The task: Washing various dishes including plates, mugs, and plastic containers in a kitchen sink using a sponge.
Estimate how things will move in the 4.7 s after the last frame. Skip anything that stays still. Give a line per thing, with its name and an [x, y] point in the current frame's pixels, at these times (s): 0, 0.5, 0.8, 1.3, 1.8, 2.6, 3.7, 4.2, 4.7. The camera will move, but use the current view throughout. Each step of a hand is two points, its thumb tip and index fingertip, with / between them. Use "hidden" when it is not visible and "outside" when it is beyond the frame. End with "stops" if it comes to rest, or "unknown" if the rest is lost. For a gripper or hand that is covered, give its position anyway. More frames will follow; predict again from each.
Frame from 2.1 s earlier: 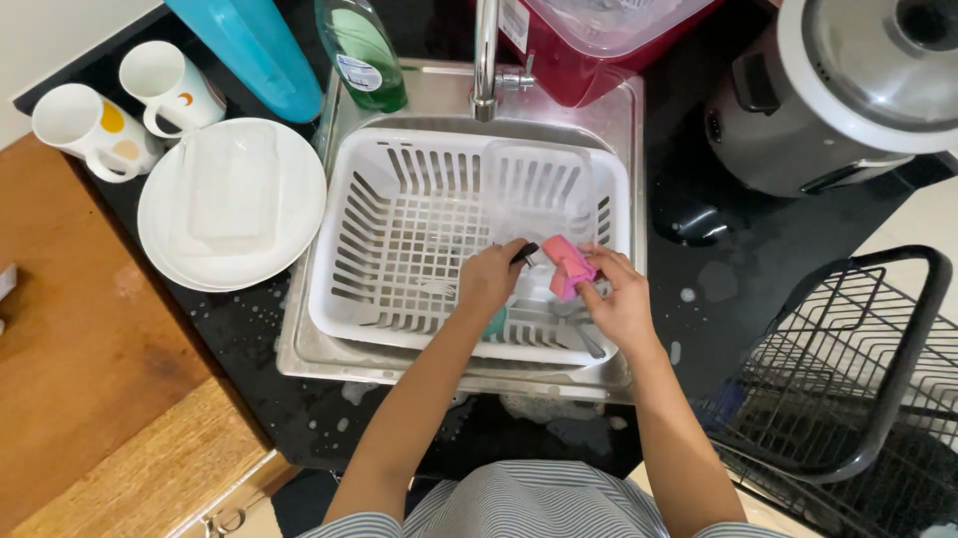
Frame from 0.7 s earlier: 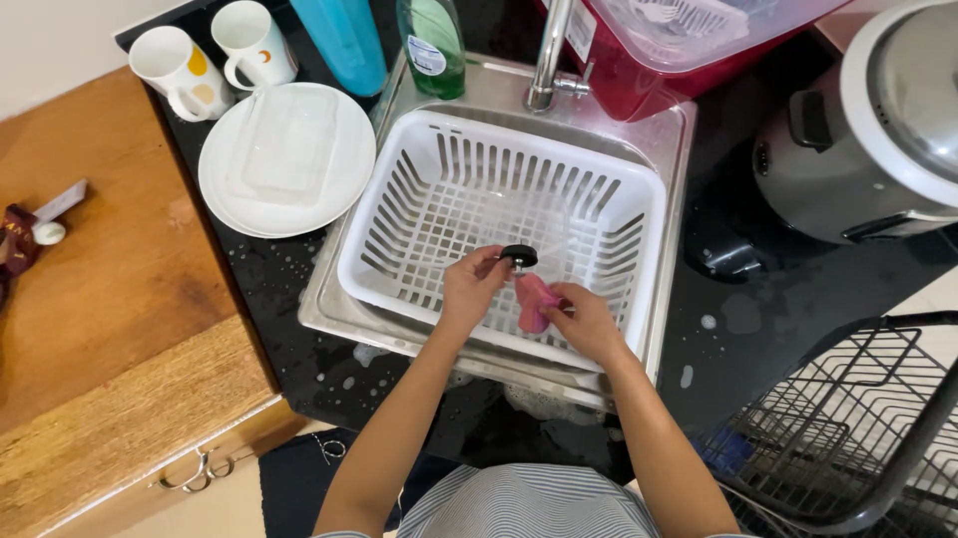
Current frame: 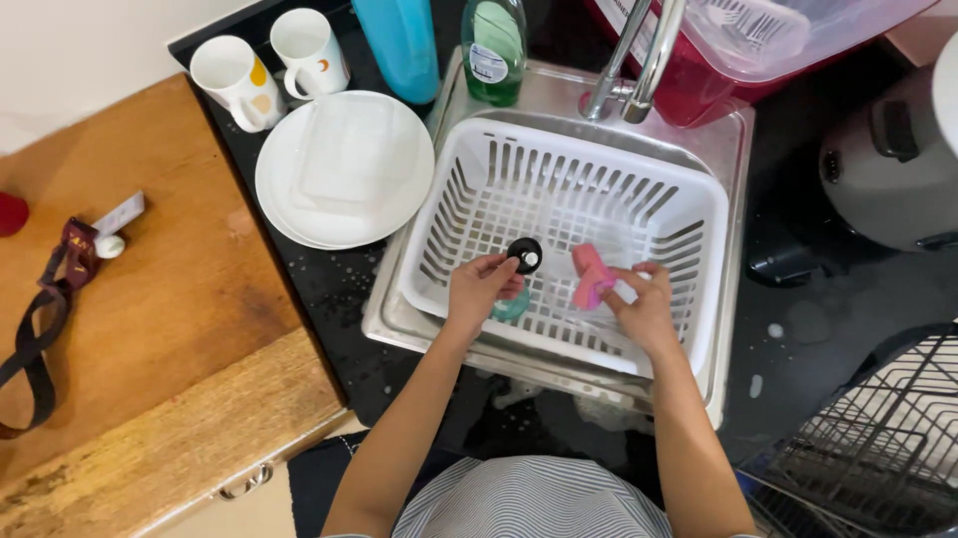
pink sponge: [591, 276] [526, 258] [543, 255] [544, 252] [523, 254] [403, 271] [389, 299] [418, 287] [426, 279]
small black round cap: [524, 254] [508, 249] [525, 248] [526, 248] [499, 256] [372, 286] [359, 299] [388, 292] [397, 275]
left hand: [511, 261]/[515, 260] [505, 265]/[504, 260] [516, 266]/[518, 253] [513, 253]/[514, 243] [480, 265]/[479, 246] [388, 305]/[357, 283] [373, 319]/[350, 292] [397, 319]/[369, 277] [411, 293]/[388, 255]
right hand: [604, 294]/[610, 271] [523, 272]/[540, 242] [538, 262]/[551, 228] [537, 259]/[552, 225] [519, 253]/[517, 229] [398, 268]/[388, 250] [389, 304]/[372, 269] [411, 277]/[401, 258] [433, 283]/[410, 270]

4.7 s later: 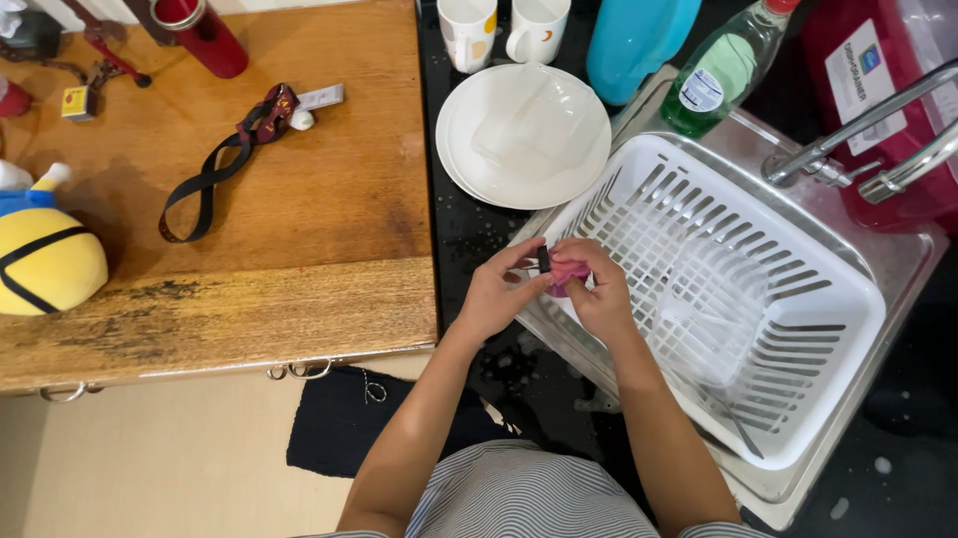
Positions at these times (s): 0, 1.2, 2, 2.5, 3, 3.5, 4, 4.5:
pink sponge: [567, 275] [652, 252] [620, 240] [612, 221] [550, 141] [509, 105] [508, 108] [653, 235]
small black round cap: [543, 260] [612, 245] [585, 221] [559, 216] [470, 77] [461, 24] [461, 22] hidden
left hand: [550, 281]/[542, 239] [601, 268]/[614, 226] [568, 229]/[586, 201] [543, 213]/[551, 196] [458, 80]/[458, 62] [454, 26]/[449, 11] [461, 59]/[459, 43] [580, 232]/[593, 221]
right hand: [569, 281]/[560, 261] [649, 251]/[667, 227] [618, 245]/[635, 217] [607, 221]/[634, 203] [550, 145]/[573, 118] [510, 113]/[530, 84] [507, 119]/[537, 88] [651, 237]/[676, 227]

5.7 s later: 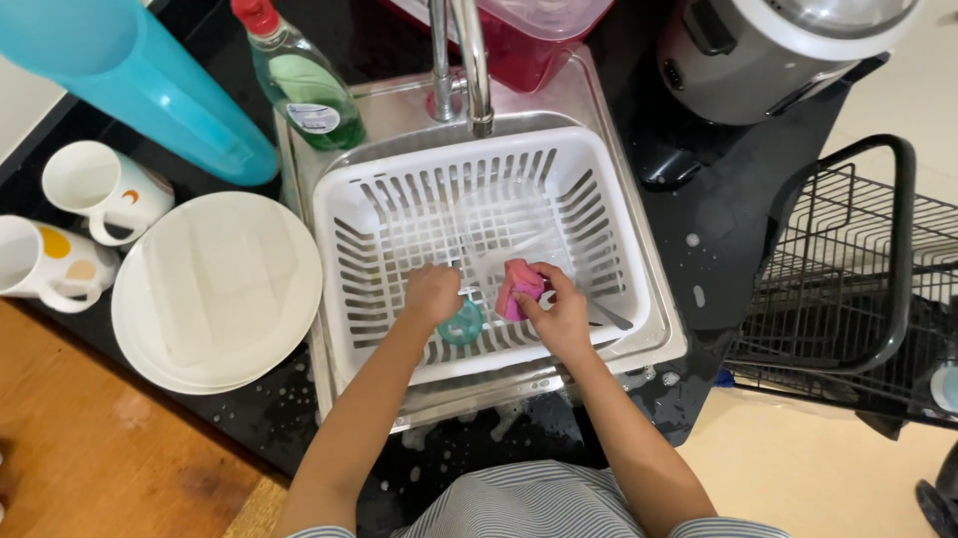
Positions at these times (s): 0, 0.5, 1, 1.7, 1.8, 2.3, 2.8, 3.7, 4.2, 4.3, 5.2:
pink sponge: [518, 288] [522, 286] [521, 269] [495, 262] [505, 252] [476, 265] [462, 273] [420, 307] [457, 303] [451, 305] [456, 312]
pair of white plastic forks: hidden hidden [449, 280] [470, 283] [469, 284] [450, 272] [444, 269] [402, 280] [204, 295] [216, 288] [234, 272]
left hand: [454, 298]/[451, 288] [454, 288]/[456, 281] [431, 294]/[427, 299] [462, 307]/[466, 302] [455, 306]/[461, 303] [451, 292]/[457, 294] [438, 313]/[430, 267] [405, 339]/[398, 320] [213, 325]/[195, 325] [241, 321]/[209, 319] [451, 326]/[450, 321]
right hand: [517, 296]/[532, 266] [519, 295]/[536, 264] [530, 270]/[539, 249] [503, 253]/[507, 230] [514, 243]/[520, 223] [476, 260]/[480, 235] [458, 277]/[470, 238] [406, 302]/[420, 296] [448, 308]/[448, 276] [445, 320]/[444, 282] [469, 323]/[468, 305]

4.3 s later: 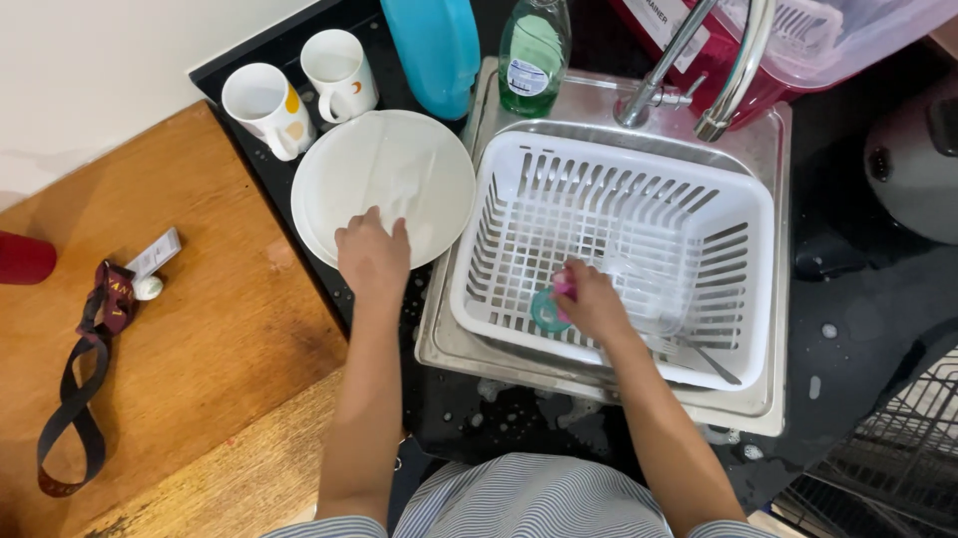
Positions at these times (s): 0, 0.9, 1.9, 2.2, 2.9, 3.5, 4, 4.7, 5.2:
pink sponge: [564, 287] [553, 299] [523, 276] [484, 285] [526, 276] [663, 278] [627, 287] [621, 250] [617, 253]
pair of white plastic forks: [385, 191] [411, 187] stops
round teal lid: [549, 311] [543, 325] [502, 280] [490, 289] [373, 210] [391, 208] stops
clear plastic lid: hidden hidden hidden hidden hidden hidden [582, 255] [612, 244] [615, 256]
left hand: [400, 224]/[375, 212] [537, 312]/[536, 307] [480, 281]/[486, 264] [469, 298]/[468, 287] [368, 238]/[351, 224] [535, 235]/[537, 209] [584, 245]/[577, 208] [613, 241]/[606, 221] [613, 279]/[607, 240]
right hand: [554, 298]/[566, 265] [561, 315]/[566, 298] [524, 275]/[504, 246] [507, 275]/[469, 274] [527, 266]/[522, 251] [652, 268]/[680, 264] [615, 292]/[631, 267] [630, 265]/[634, 229] [630, 247]/[619, 239]

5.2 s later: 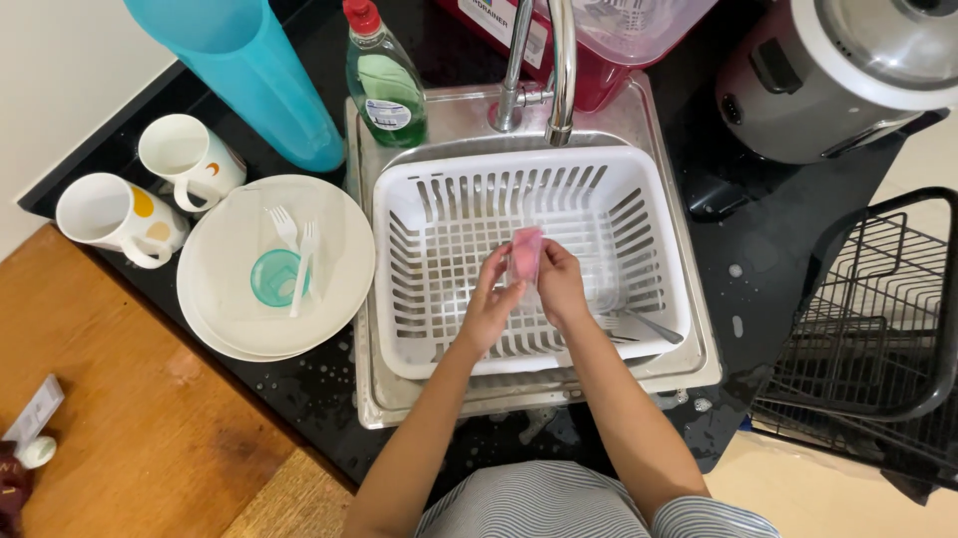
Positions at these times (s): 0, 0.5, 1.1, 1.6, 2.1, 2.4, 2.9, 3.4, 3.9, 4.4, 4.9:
pink sponge: [525, 254] [547, 252] [572, 270] [520, 272] [499, 302] [490, 299] [545, 260] [567, 271] [508, 245] [497, 289] [560, 236]
clear plastic lid: [521, 260] [518, 260] [527, 269] [508, 259] [425, 239] [274, 251] stops
clear plastic container: [576, 262] [576, 262] [576, 262] [576, 262] [576, 262] [576, 262] [576, 262] [561, 249] [526, 213] [535, 233] [507, 231]
left hand: [523, 285]/[508, 246] [515, 278]/[499, 239] [484, 285]/[480, 262] [510, 303]/[512, 296] [416, 293]/[414, 281] [289, 294]/[286, 277] [434, 288]/[432, 268] [518, 278]/[517, 256] [499, 264]/[490, 237] [477, 275]/[478, 253] [456, 296]/[458, 255]
right hand: [536, 245]/[524, 240] [559, 248]/[554, 235] [577, 259]/[569, 242] [514, 272]/[534, 236] [496, 304]/[505, 271] [493, 301]/[501, 272] [543, 271]/[554, 236] [566, 273]/[570, 265] [505, 260]/[512, 228] [499, 294]/[493, 277] [582, 237]/[577, 227]

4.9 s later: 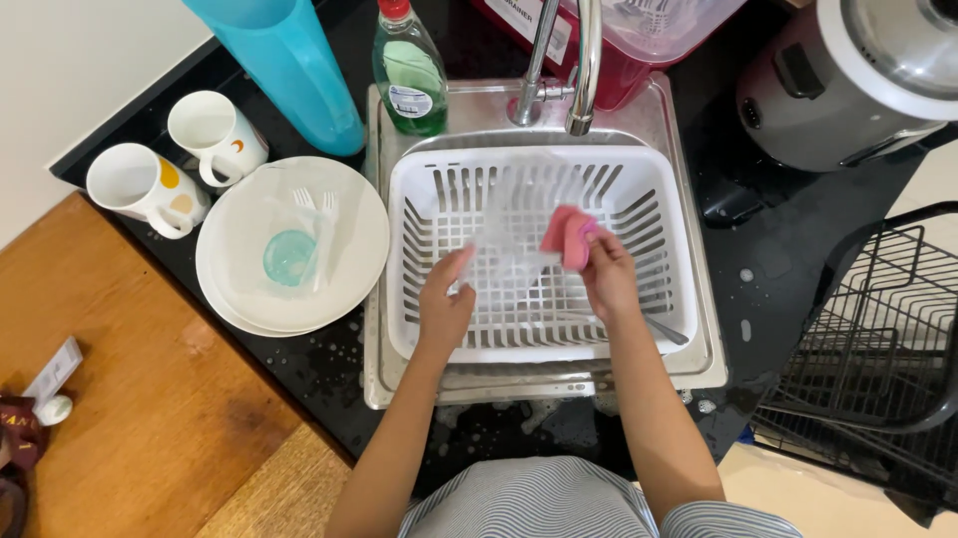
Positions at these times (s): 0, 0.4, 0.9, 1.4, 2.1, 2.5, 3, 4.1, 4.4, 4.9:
pink sponge: [570, 236] [539, 246] [547, 231] [547, 259] [525, 246] [534, 259] [570, 257] [502, 293] [505, 292] [381, 305]
clear plastic container: [519, 227] [530, 257] [512, 258] [492, 230] [512, 269] [511, 257] [505, 263] [485, 251] [459, 230] [284, 241]
left hand: [464, 290]/[469, 249] [486, 318]/[507, 283] [475, 328]/[494, 292] [490, 277]/[471, 242] [515, 310]/[508, 267] [506, 300]/[495, 257] [470, 278]/[446, 247] [462, 289]/[419, 252] [389, 297]/[336, 265] [270, 298]/[237, 307]
right hand: [592, 238]/[588, 228] [546, 241]/[534, 235] [586, 230]/[544, 220] [528, 267]/[533, 251] [545, 239]/[526, 230] [556, 246]/[526, 238] [570, 260]/[561, 240] [508, 296]/[501, 285] [498, 295]/[503, 275] [380, 310]/[370, 275]

